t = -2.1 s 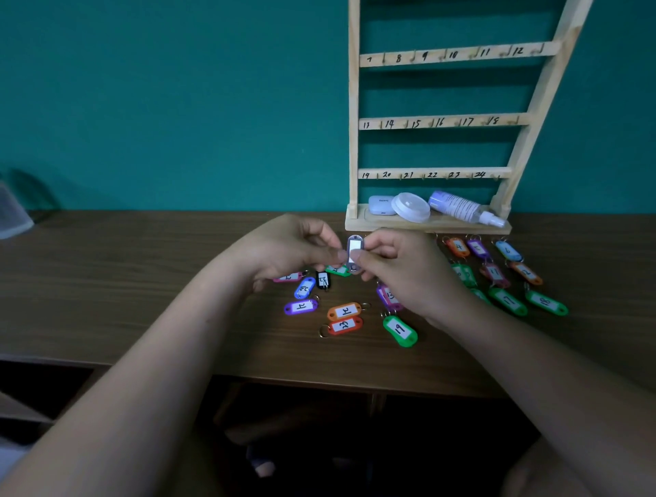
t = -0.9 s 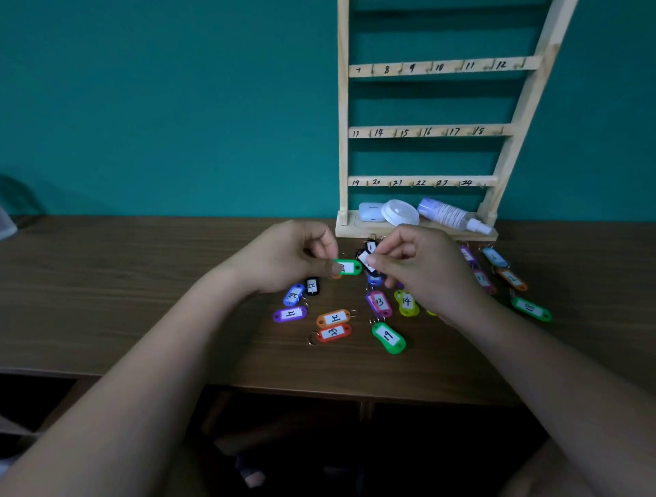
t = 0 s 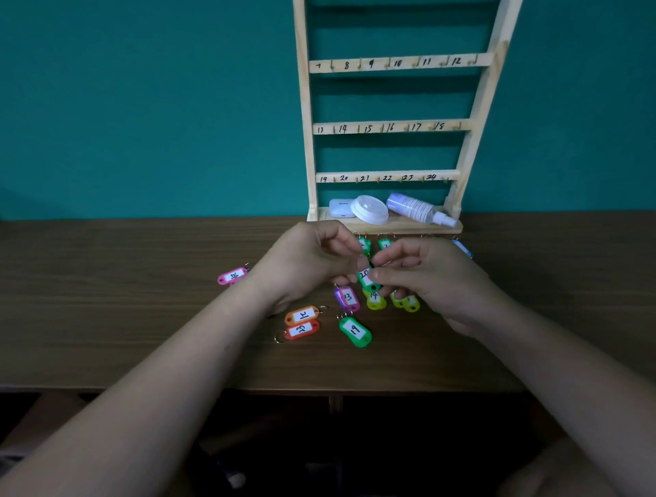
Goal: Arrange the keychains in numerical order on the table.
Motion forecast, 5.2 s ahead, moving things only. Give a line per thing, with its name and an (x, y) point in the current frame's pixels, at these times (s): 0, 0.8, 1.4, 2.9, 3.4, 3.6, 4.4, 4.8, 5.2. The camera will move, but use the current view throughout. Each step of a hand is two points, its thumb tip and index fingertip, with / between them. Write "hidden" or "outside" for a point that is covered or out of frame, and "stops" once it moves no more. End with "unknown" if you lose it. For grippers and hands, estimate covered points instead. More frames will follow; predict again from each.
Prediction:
green key tag 20: (368, 280) (384, 325) (382, 334) stops
purple key tag 21: (258, 313) (258, 313) (258, 313) (258, 313) (266, 308) (270, 295) (297, 293) (328, 279) (389, 293)
left hand: (360, 269)/(354, 258) (384, 314)/(380, 305) (342, 255)/(340, 255) (265, 313)/(266, 296) (266, 313)/(266, 305) (274, 298)/(268, 293) (300, 291)/(291, 286) (333, 272)/(321, 263) (394, 287)/(379, 283)
right hand: (371, 277)/(375, 266) (391, 322)/(395, 319) (373, 286)/(371, 286) (303, 293)/(302, 293) (302, 307)/(307, 305) (306, 303)/(310, 308) (306, 282)/(304, 282) (333, 265)/(333, 269) (399, 280)/(397, 273)

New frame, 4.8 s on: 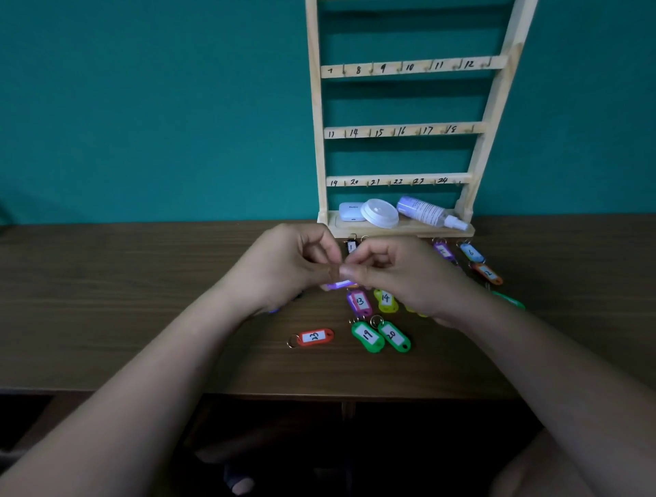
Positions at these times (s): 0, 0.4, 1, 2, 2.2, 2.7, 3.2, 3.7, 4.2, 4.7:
purple key tag 21: (340, 284) (401, 298) (421, 340) stops
black key tag 22: (292, 287) (292, 287) (292, 287) (292, 287) (292, 287) (298, 290) (300, 280) (320, 275) (364, 273) (399, 294)
pink key tag 22: (258, 287) (258, 287) (258, 287) (258, 287) (258, 287) (258, 287) (263, 285) (274, 275) (349, 280) (395, 283)
left hand: (346, 276)/(334, 268) (408, 292)/(392, 288) (390, 280)/(375, 284) (288, 277)/(286, 272) (285, 282)/(273, 279) (248, 270)/(253, 268) (268, 289)/(267, 275) (284, 271)/(274, 268) (355, 272)/(347, 268) (395, 277)/(389, 271)
right hand: (346, 269)/(346, 273) (413, 284)/(410, 277) (418, 318)/(411, 315) (339, 291)/(336, 292) (314, 291)/(318, 291) (285, 292)/(287, 285) (304, 271)/(304, 274) (342, 270)/(335, 265) (371, 270)/(372, 263) (405, 270)/(411, 260)

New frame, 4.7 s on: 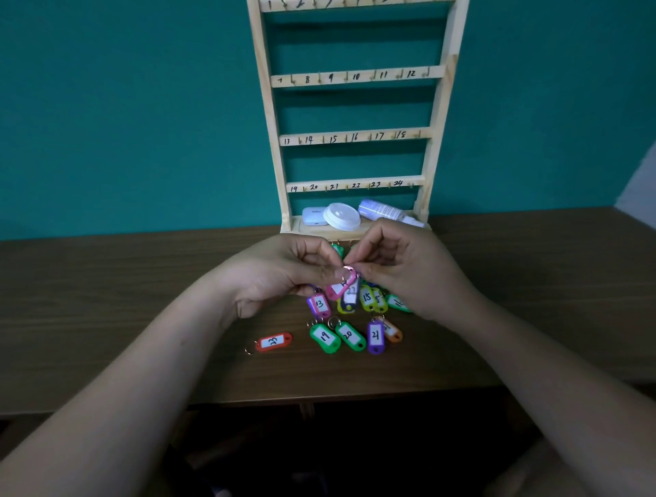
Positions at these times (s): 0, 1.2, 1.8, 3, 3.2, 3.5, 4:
black key tag 22: (351, 294) (359, 343) (361, 343) (406, 318) (414, 325) (408, 330) (408, 330)
pink key tag 22: (341, 284) (421, 322) (411, 342) stops
left hand: (344, 278)/(341, 273) (348, 330)/(351, 316) (350, 326)/(356, 322) (344, 307)/(347, 301) (335, 306)/(338, 300) (309, 305)/(310, 298) (237, 271)/(239, 269)
right hand: (356, 271)/(360, 261) (417, 309)/(416, 305) (402, 299)/(404, 301) (397, 298)/(408, 303) (403, 305)/(414, 310) (394, 296)/(406, 301) (303, 312)/(311, 312)

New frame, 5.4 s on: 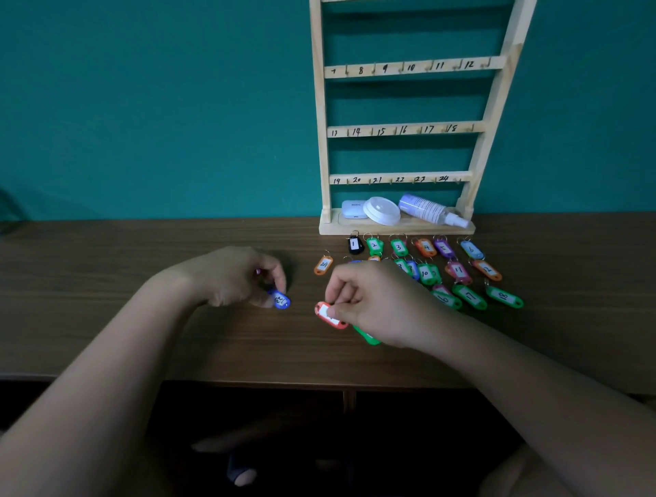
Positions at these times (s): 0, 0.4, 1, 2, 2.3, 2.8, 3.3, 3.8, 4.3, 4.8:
blue key tag 23: (279, 299) (305, 285) (402, 266) (489, 326) stops
red key tag 23: (331, 315) (353, 299) (412, 266) (481, 317) (502, 332) stops
pink key tag 24: (250, 274) (250, 274) (250, 274) (250, 274) (250, 274) (250, 274) (250, 272) (272, 274) (310, 268) (339, 246)
left hand: (274, 304)/(283, 292) (309, 291)/(300, 284) (396, 265)/(390, 269) (387, 259)/(380, 267) (344, 254)/(344, 256) (264, 263)/(262, 258) (257, 272)/(250, 267) (280, 269)/(270, 267) (306, 266)/(297, 261) (335, 243)/(325, 242)
right hand: (329, 309)/(333, 306) (357, 294)/(364, 290) (415, 272)/(425, 265) (495, 321)/(500, 319) (475, 299)/(487, 302) (369, 275)/(383, 284) (311, 261)/(315, 256) (322, 278)/(312, 271) (319, 266)/(322, 261) (346, 244)/(347, 247)

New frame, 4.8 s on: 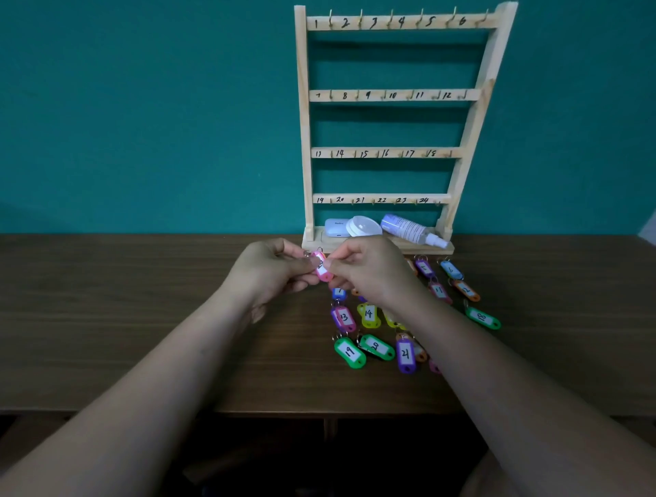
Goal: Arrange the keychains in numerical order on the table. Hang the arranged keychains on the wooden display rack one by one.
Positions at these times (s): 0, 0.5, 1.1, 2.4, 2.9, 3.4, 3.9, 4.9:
pink key tag 24: (322, 266) (420, 270) (501, 339) hidden hidden hidden hidden hidden
black key tag 1: (338, 264) (338, 264) (338, 264) (331, 265) (329, 270) (327, 267) (327, 267) (307, 99)
black key tag 1: hidden hidden hidden (345, 265) (345, 265) (345, 265) (344, 263) (335, 59)
left hand: (318, 263)/(307, 262) (363, 256)/(353, 255) (334, 256)/(327, 256) (327, 253)/(326, 256) (329, 255)/(325, 259) (322, 253)/(320, 256) (321, 252)/(320, 255) (306, 66)/(305, 73)
right hand: (329, 264)/(330, 268) (422, 269)/(420, 262) (498, 336)/(497, 332) (408, 273)/(412, 278) (352, 242)/(343, 241) (356, 244)/(339, 246) (349, 249)/(338, 252) (336, 29)/(338, 39)

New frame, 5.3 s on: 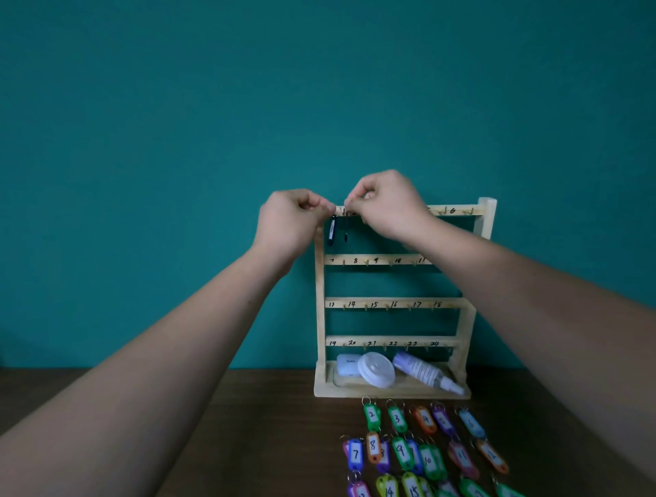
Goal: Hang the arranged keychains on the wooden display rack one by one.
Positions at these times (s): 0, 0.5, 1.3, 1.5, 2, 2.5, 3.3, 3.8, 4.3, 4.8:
black key tag 1: (332, 231) (342, 227) (345, 235) (345, 235) (345, 235) (345, 235) (345, 235) hidden hidden hidden
green key tag 2: (372, 416) (372, 416) (372, 416) (372, 416) (372, 416) (377, 418) (383, 350) (375, 238) stops
green key tag 2: hidden hidden hidden hidden hidden hidden (372, 356) (359, 263) (368, 230) (372, 233)
left hand: (330, 207)/(331, 213) (342, 204)/(339, 211) (330, 229)/(329, 231) (336, 281)/(334, 284) (352, 381)/(361, 383) (364, 398)/(372, 398) (358, 340)/(364, 344) (354, 237)/(353, 245) (359, 203)/(360, 211) (357, 211)/(353, 209)
right hand: (349, 202)/(350, 210) (357, 197)/(354, 208) (378, 287)/(377, 291) (374, 330)/(374, 335) (374, 393)/(388, 405) (384, 400)/(388, 409) (386, 329)/(385, 336) (382, 211)/(383, 222) (377, 207)/(380, 219) (400, 234)/(395, 236)

